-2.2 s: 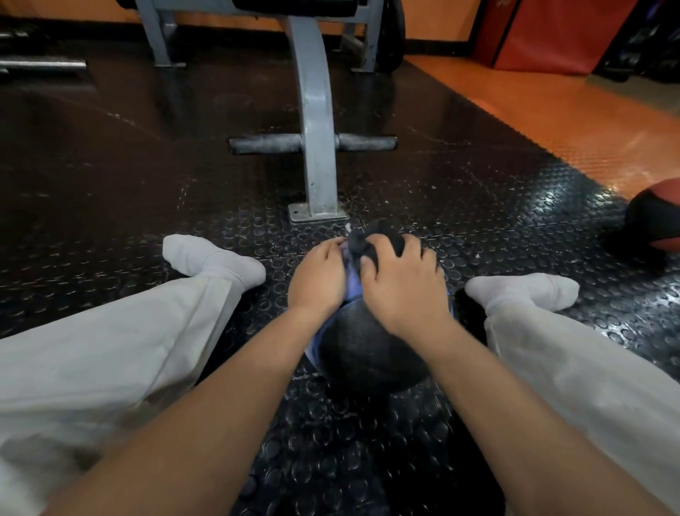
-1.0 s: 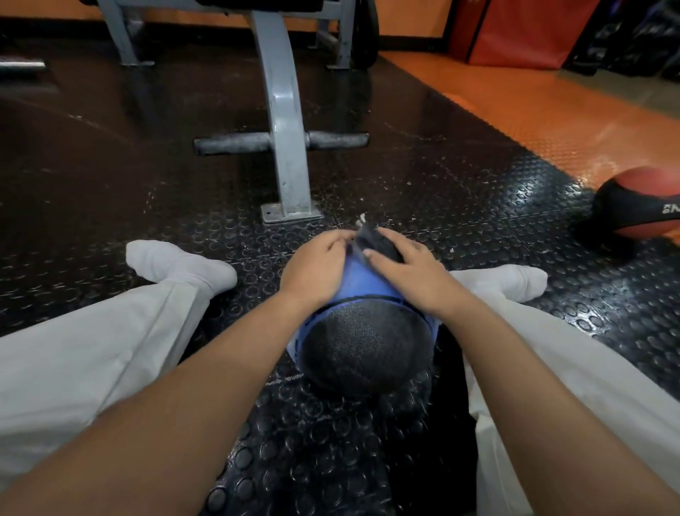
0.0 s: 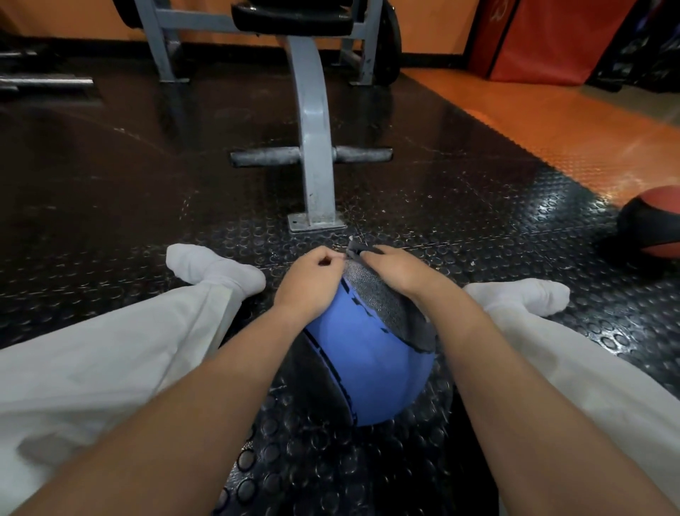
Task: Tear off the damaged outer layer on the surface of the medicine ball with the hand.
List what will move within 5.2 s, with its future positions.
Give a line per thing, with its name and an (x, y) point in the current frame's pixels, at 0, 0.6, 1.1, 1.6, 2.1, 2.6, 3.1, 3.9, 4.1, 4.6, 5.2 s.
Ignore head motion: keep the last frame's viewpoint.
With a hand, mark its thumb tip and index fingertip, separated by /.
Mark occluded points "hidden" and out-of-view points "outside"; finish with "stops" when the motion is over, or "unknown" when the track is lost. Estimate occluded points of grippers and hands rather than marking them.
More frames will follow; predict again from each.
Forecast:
blue and black medicine ball: (361, 346) (351, 352) (356, 352) (356, 355) (351, 358) (351, 360) (347, 357) (348, 357) (345, 361) (350, 357) (355, 370)
dark gray cloth: (363, 250) (343, 250) (340, 253) (347, 254) (353, 275) (347, 273) (325, 259) (326, 264) (326, 268) (310, 265) (335, 262)
left hand: (339, 253)/(351, 260) (327, 261)/(329, 277) (320, 263)/(326, 278) (324, 263)/(338, 276) (313, 272)/(319, 283) (308, 267)/(306, 281) (305, 270)/(303, 280) (312, 269)/(312, 288) (312, 273)/(309, 285) (308, 276)/(309, 296) (325, 278)/(319, 299)
right hand: (361, 248)/(359, 252) (341, 255)/(342, 263) (335, 259)/(331, 254) (344, 259)/(340, 264) (323, 290)/(328, 256) (317, 291)/(328, 254) (315, 266)/(312, 260) (326, 261)/(333, 279) (320, 271)/(319, 261) (316, 268)/(324, 278) (344, 272)/(344, 250)

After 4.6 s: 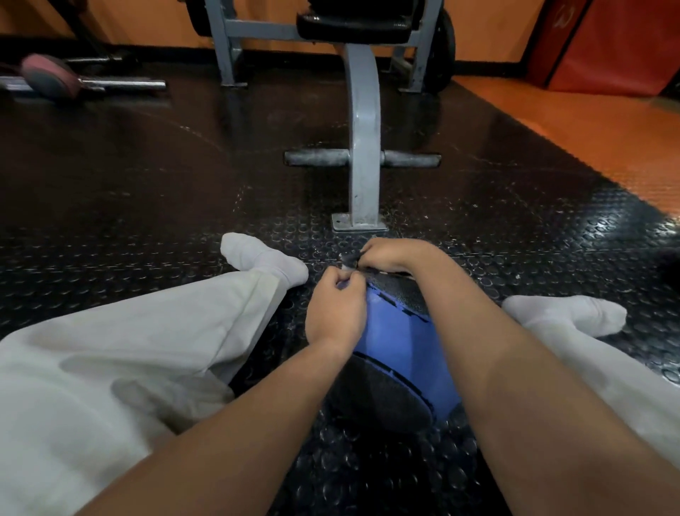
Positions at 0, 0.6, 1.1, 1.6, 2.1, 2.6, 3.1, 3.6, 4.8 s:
blue and black medicine ball: (389, 351) (392, 364) (396, 372) (417, 371) (405, 370) (390, 367) (399, 353) (395, 342) (407, 321)
dark gray cloth: (356, 260) (380, 260) (378, 267) (414, 269) (403, 279) (414, 287) (404, 260) (468, 327) (400, 240)
left hand: (355, 269)/(355, 288) (371, 273)/(365, 292) (379, 278)/(377, 291) (415, 273)/(406, 290) (387, 277)/(385, 287) (373, 270)/(360, 290) (396, 268)/(393, 269) (372, 259)/(381, 260) (378, 251)/(390, 244)
right hand: (362, 264)/(369, 273) (389, 270)/(389, 249) (387, 278)/(386, 269) (420, 279)/(407, 274) (403, 286)/(389, 262) (413, 292)/(409, 273) (405, 262)/(402, 258) (464, 306)/(436, 316) (399, 242)/(401, 234)

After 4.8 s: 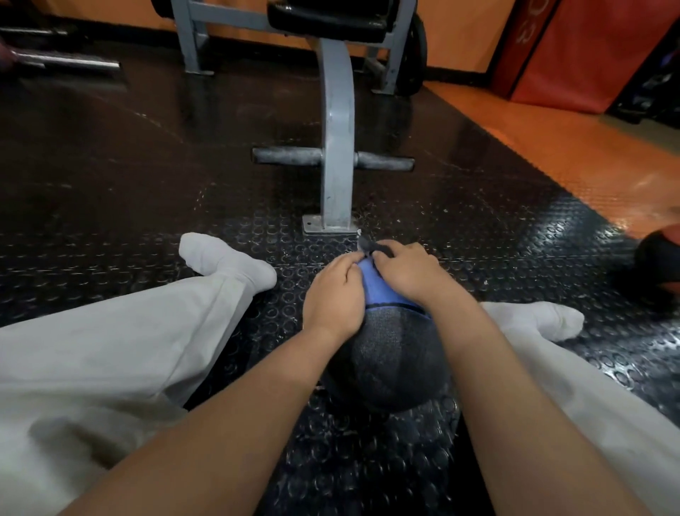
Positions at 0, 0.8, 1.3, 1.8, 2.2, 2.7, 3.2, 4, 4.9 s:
blue and black medicine ball: (382, 334) (380, 342) (401, 332) (399, 340) (404, 336) (406, 333) (405, 342) (401, 330) (337, 341)
dark gray cloth: (375, 248) (382, 278) (393, 260) (396, 250) (398, 249) (457, 273) (406, 267) (476, 311) (391, 280)
left hand: (352, 261)/(365, 252) (353, 262)/(365, 260) (370, 264)/(388, 253) (372, 269)/(390, 262) (380, 266)/(387, 255) (376, 264)/(390, 252) (378, 269)/(385, 260) (332, 296)/(355, 300) (353, 265)/(355, 250)
right hand: (374, 251)/(376, 241) (371, 304)/(367, 269) (398, 268)/(397, 253) (403, 262)/(405, 248) (405, 254)/(400, 252) (450, 275)/(443, 264) (400, 271)/(394, 253) (470, 286)/(438, 297) (386, 270)/(382, 265)

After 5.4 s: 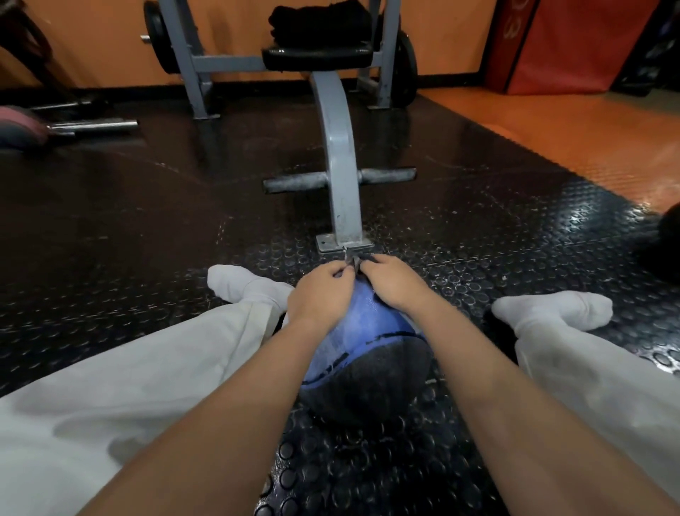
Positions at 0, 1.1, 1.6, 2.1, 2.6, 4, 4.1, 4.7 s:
blue and black medicine ball: (360, 347) (358, 347) (355, 340) (355, 344) (360, 347) (375, 347) (375, 349) (380, 352)
dark gray cloth: (360, 262) (360, 272) (356, 309) (355, 277) (349, 255) (384, 256) (377, 269) (423, 289)
left hand: (347, 264)/(357, 278) (343, 270)/(353, 279) (343, 270)/(345, 270) (346, 268)/(348, 281) (314, 274)/(326, 270) (355, 264)/(361, 273) (363, 262)/(365, 276) (365, 269)/(387, 269)
right hand: (360, 260)/(353, 269) (357, 274)/(350, 268) (340, 335)/(344, 299) (352, 294)/(362, 272) (353, 258)/(351, 269) (388, 264)/(382, 271) (380, 284)/(382, 269) (410, 280)/(400, 290)

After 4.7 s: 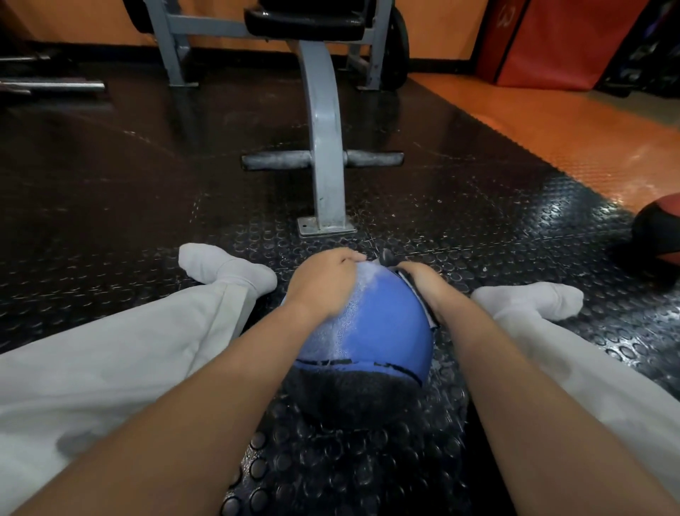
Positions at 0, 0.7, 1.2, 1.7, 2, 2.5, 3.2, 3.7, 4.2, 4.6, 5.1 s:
blue and black medicine ball: (358, 343) (351, 354) (351, 335) (351, 334) (357, 331) (353, 335) (354, 334) (356, 330) (348, 348) (343, 359) (343, 366)
dark gray cloth: (406, 279) (371, 271) (352, 253) (352, 247) (349, 287) (347, 257) (368, 246) (436, 326) (417, 292) (383, 293) (399, 285)
left hand: (346, 256)/(369, 257) (366, 263)/(374, 278) (330, 250)/(339, 262) (329, 249)/(340, 260) (355, 266)/(364, 260) (343, 252)/(350, 260) (327, 245)/(344, 248) (321, 253)/(342, 246) (318, 267)/(345, 266) (309, 281)/(335, 278) (350, 272)/(361, 275)
right hand: (393, 269)/(381, 279) (355, 293)/(374, 265) (353, 272)/(353, 259) (358, 260)/(361, 254) (341, 316)/(357, 294) (352, 277)/(360, 267) (369, 253)/(378, 251) (427, 318)/(419, 306) (411, 290)/(412, 265) (381, 268)/(364, 264) (385, 275)/(391, 277)

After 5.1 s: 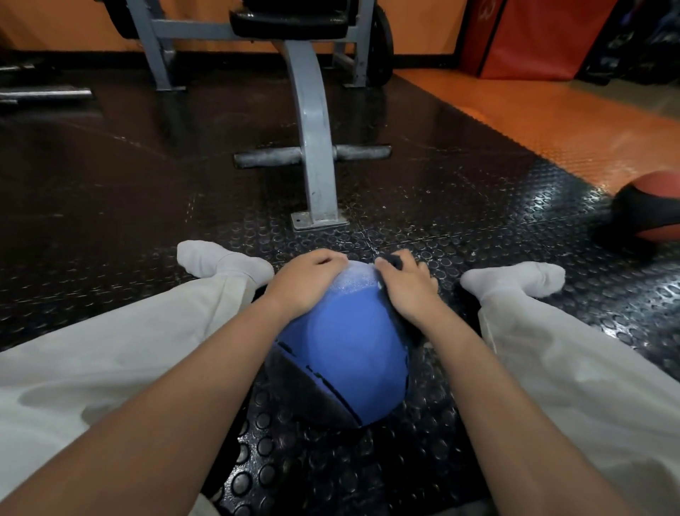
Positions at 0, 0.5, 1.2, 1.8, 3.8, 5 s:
blue and black medicine ball: (342, 344) (346, 339) (345, 339) (355, 335) (367, 335) (385, 321)
dark gray cloth: (391, 266) (391, 262) (387, 261) (386, 283) (421, 285) (432, 293)
left hand: (344, 255)/(354, 258) (336, 250)/(345, 252) (308, 255)/(330, 252) (324, 255)/(343, 251) (335, 252)/(340, 261) (349, 250)/(352, 262)
right hand: (377, 257)/(383, 260) (380, 256)/(384, 263) (377, 256)/(367, 260) (368, 243)/(363, 251) (348, 255)/(352, 265) (358, 303)/(360, 307)

